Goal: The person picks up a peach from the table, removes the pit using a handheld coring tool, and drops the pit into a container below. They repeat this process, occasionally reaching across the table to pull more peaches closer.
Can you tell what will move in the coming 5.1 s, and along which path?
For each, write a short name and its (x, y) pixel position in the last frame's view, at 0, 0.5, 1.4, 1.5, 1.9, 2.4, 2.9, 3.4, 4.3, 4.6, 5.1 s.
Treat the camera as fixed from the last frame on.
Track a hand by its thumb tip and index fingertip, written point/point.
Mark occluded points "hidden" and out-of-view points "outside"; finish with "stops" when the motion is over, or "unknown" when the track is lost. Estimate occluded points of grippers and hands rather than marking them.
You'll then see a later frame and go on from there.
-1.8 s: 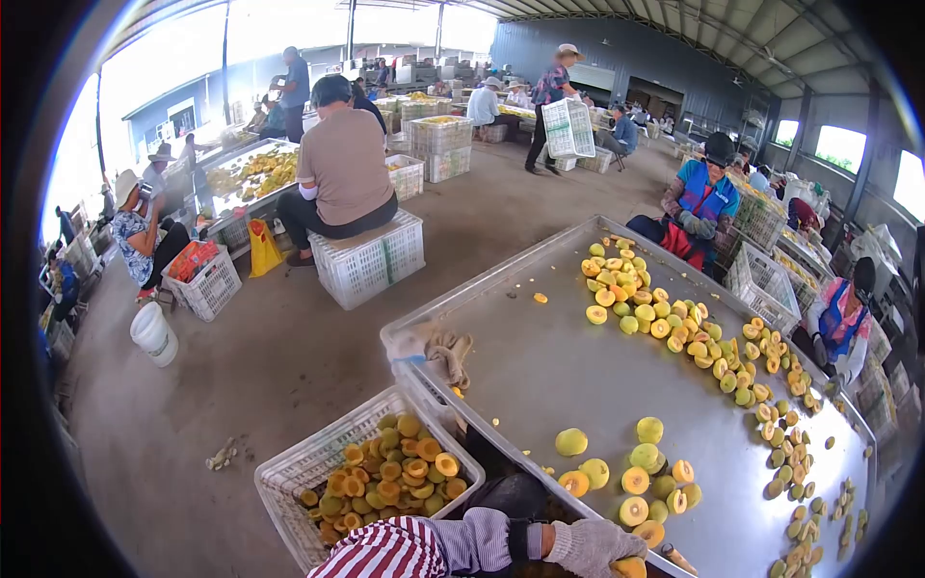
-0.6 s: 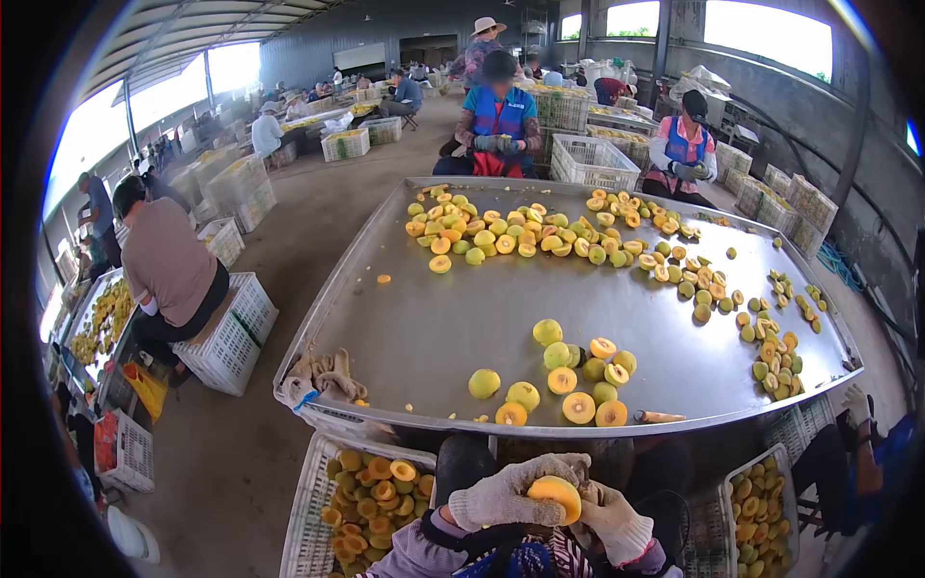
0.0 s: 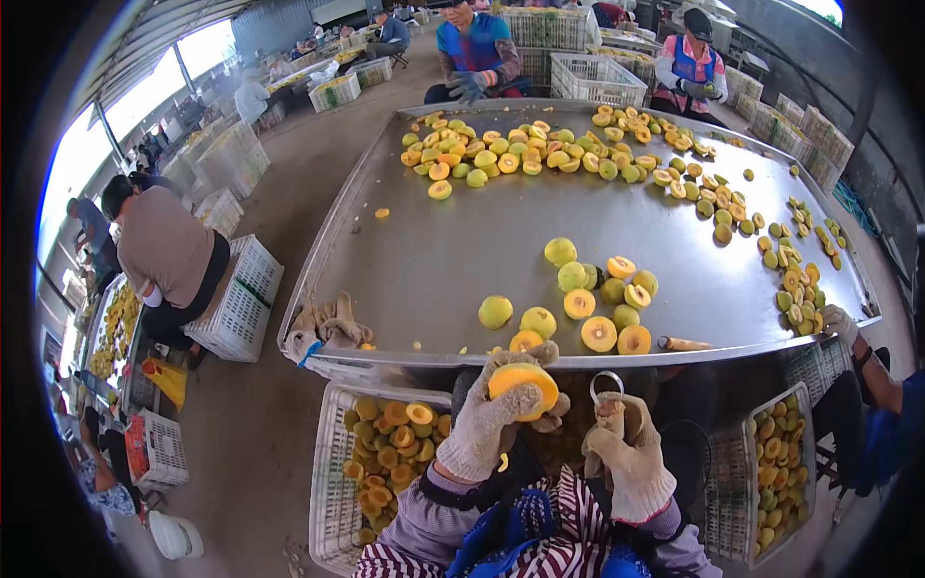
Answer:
wooden-handled loop coring tool: (608, 405) (614, 423) (653, 417) (654, 420) (659, 430) (675, 448) (679, 436) (675, 441) (646, 421) (654, 421) (661, 433)
orange-yellow peach half: (523, 390) (581, 391) (657, 391) (664, 392) (680, 395) (687, 403) (695, 412) (672, 406) hidden hidden hidden
yellow-green peach half: (538, 322) (538, 322) (538, 322) (538, 322) (538, 322) (538, 322) (538, 322) (538, 322) (596, 360) (631, 399) (649, 414)
left hand: (532, 392)/(534, 361) (553, 383)/(573, 354) (649, 379)/(640, 356) (657, 385)/(650, 359) (677, 382)/(677, 368) (701, 412)/(702, 393) (695, 386)/(700, 395) (665, 368)/(679, 384) (603, 319)/(615, 332) (648, 349)/(658, 375) (678, 383)/(671, 386)
right hand: (598, 429)/(598, 408) (606, 455)/(610, 423) (640, 437)/(649, 423) (642, 439)/(649, 426) (646, 440)/(637, 448) (665, 463)/(657, 476) (690, 456)/(668, 469) (688, 462)/(673, 472) (634, 437)/(638, 432) (643, 435)/(656, 428) (649, 446)/(658, 438)

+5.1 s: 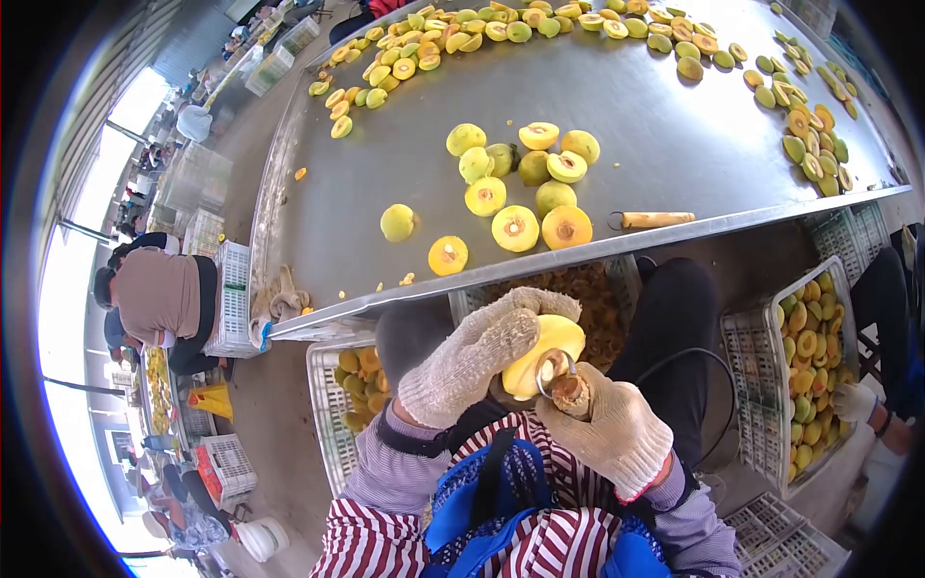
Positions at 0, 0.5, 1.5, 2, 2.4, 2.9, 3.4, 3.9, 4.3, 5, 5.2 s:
wooden-handled loop coring tool: (565, 384) (570, 375) (601, 383) (584, 371) (605, 381) (604, 386) (594, 417) (566, 427) (562, 365) (571, 373) (567, 379)
yellow-green peach half: (543, 355) (543, 343) (563, 343) (573, 343) (579, 352) (586, 363) (594, 375) (562, 356) hidden hidden hidden
small orange peach half: (448, 256) (448, 256) (448, 256) (448, 256) (448, 256) (448, 256) (448, 256) (448, 256) (448, 256) (503, 297) (523, 327)
left hand: (532, 323)/(568, 310) (505, 328)/(537, 286) (606, 329)/(604, 296) (540, 312)/(577, 282) (603, 382)/(602, 307) (627, 346)/(631, 306) (605, 379)/(627, 346) (527, 292)/(573, 298) (401, 283)/(384, 263) (521, 309)/(518, 263) (502, 297)/(543, 276)
right hand: (541, 407)/(562, 392) (543, 398)/(561, 379) (561, 409)/(558, 418) (553, 395)/(565, 376) (560, 412)/(562, 413) (570, 425)/(575, 432) (595, 453)/(555, 446) (547, 455)/(539, 455) (543, 395)/(551, 400) (546, 394)/(564, 381) (540, 402)/(558, 389)

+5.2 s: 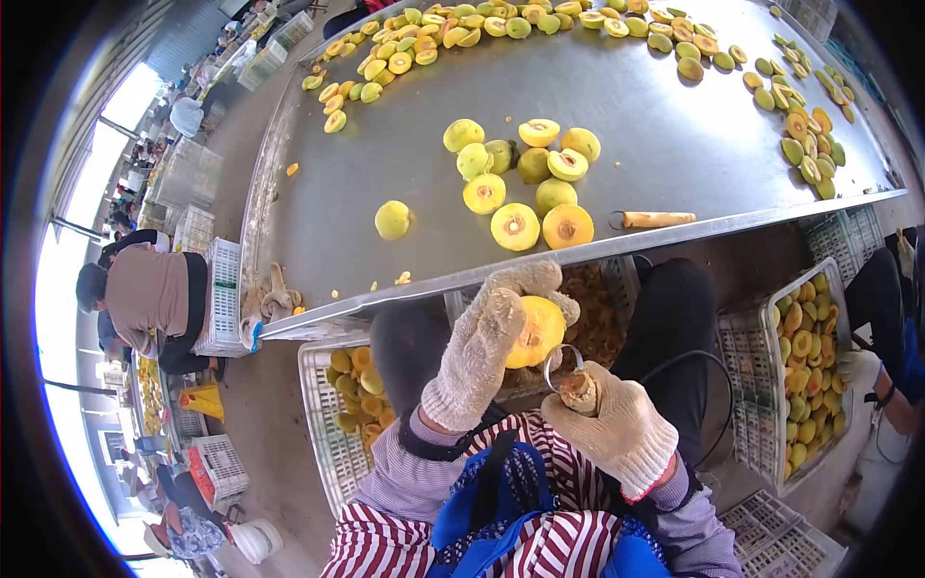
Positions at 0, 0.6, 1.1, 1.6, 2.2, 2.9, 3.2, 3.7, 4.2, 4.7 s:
wooden-handled loop coring tool: (574, 383) (574, 405) (593, 399) (613, 392) (572, 362) (592, 357) (601, 362) (576, 381) (605, 394) (612, 396)
small orange peach half: (533, 331) (579, 372) hidden hidden hidden hidden hidden hidden hidden hidden
yellow peach half: (515, 227) (515, 227) (515, 227) (515, 227) (515, 227) (571, 301) (537, 339) (558, 353) (598, 362) (624, 365)
left hand: (513, 300)/(552, 278) (573, 316)/(611, 336) (648, 409)/(643, 394) (380, 308)/(373, 299) (533, 279)/(519, 243) (564, 298)/(562, 251) (565, 351)/(555, 305) (520, 329)/(553, 300) (602, 392)/(608, 317) (659, 373)/(665, 333)
right hand: (547, 407)/(565, 394) (544, 433)/(554, 422) (589, 473)/(571, 468) (599, 442)/(603, 444) (566, 387)/(574, 370) (573, 392)/(581, 355) (584, 396)/(590, 369) (563, 410)/(579, 387) (575, 416)/(564, 418) (624, 419)/(603, 453)

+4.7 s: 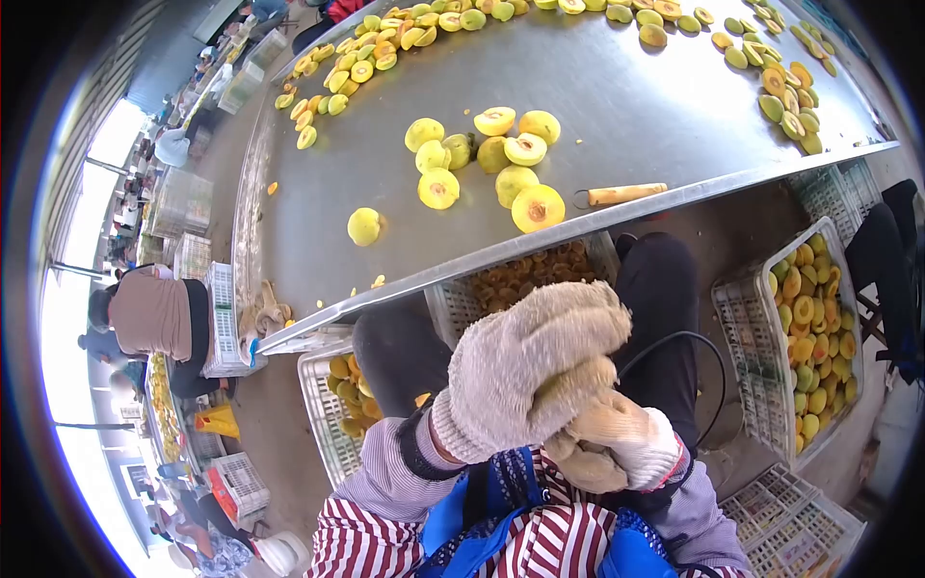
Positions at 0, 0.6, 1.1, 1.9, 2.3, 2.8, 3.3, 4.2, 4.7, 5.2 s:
wooden-handled loop coring tool: (564, 386) (571, 388) (575, 392) (568, 352) (570, 355) (558, 370) (576, 372) (595, 382) (589, 412) (599, 360)
yellow peach half: (553, 356) (590, 357) (493, 336) hidden hidden hidden hidden hidden hidden hidden
large orange-yellow peach half: (538, 208) (538, 208) (538, 208) (526, 190) (501, 296) (545, 338) (581, 328) (608, 356) (624, 372) (397, 338)
left hand: (599, 362)/(606, 317) (568, 341)/(603, 312) (439, 284)/(494, 280) (527, 193)/(505, 176) (503, 282)/(502, 263) (503, 316)/(544, 284) (567, 292)/(583, 276) (615, 303)/(604, 288) (634, 360)/(635, 339) (370, 310)/(395, 295)
right hand: (570, 412)/(556, 448) (590, 390)/(567, 430) (582, 399)/(560, 436) (548, 373)/(562, 377) (547, 380)/(568, 368) (534, 397)/(553, 379) (546, 396)/(539, 398) (564, 401)/(567, 429) (608, 426)/(581, 449) (606, 385)/(595, 422)

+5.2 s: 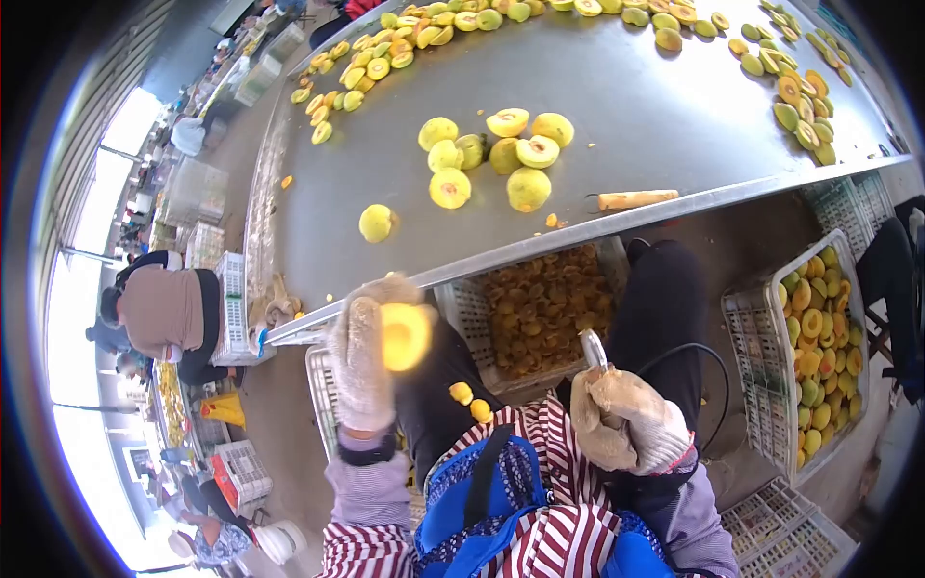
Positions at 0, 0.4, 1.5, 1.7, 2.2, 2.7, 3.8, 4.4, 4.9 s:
wooden-handled loop coring tool: (598, 367) (526, 378) (515, 349) (490, 358) (494, 380) (536, 410) (542, 388) (549, 398) (561, 401)
yellow-green peach half: (377, 223) (377, 223) (381, 224) (409, 290) (453, 352) (481, 369) (490, 367) (519, 365) (553, 361)
small peach scrap: (481, 410) (462, 412) hidden hidden hidden hidden hidden hidden hidden
left hand: (375, 307)/(401, 293) (477, 416)/(475, 402) (371, 225)/(384, 200) (365, 277)/(419, 244) (405, 344)/(448, 285) (489, 385)/(496, 310) (422, 351)/(504, 297) (493, 383)/(519, 312) (534, 345)/(553, 277)
right hand: (604, 392)/(591, 428) (509, 401)/(511, 400) (506, 376)/(519, 349) (476, 390)/(495, 356) (473, 411)/(504, 383) (496, 437)/(500, 435) (509, 416)/(537, 402) (509, 427)/(526, 421) (530, 425)/(530, 428)

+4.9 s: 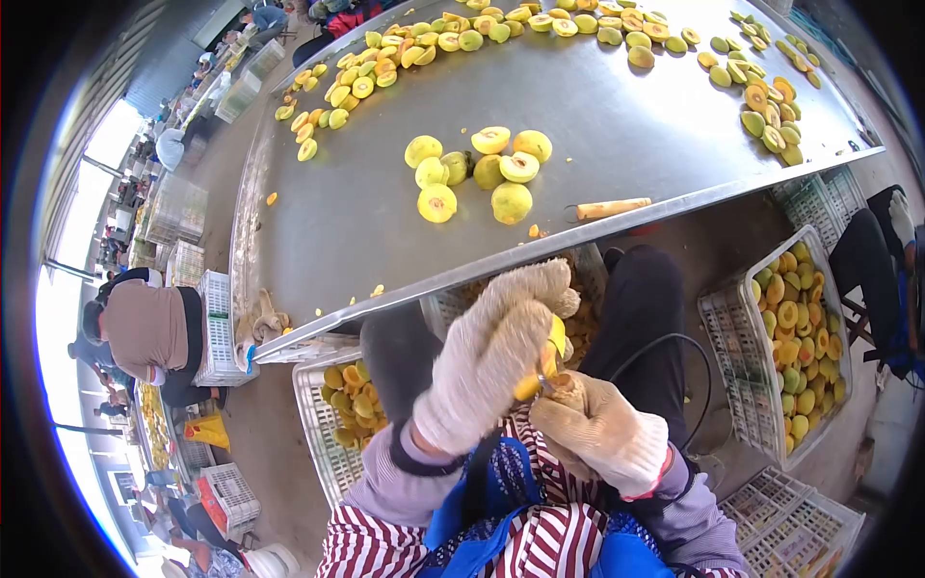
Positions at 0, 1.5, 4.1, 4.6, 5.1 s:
wooden-handled loop coring tool: (559, 384) (515, 334) hidden hidden (389, 417)
yellow-green peach half: (554, 341) (474, 275) hidden hidden hidden
left hand: (540, 324)/(547, 272) (503, 269)/(494, 233) unknown
right hand: (534, 407)/(531, 414) (483, 365)/(500, 397) unknown

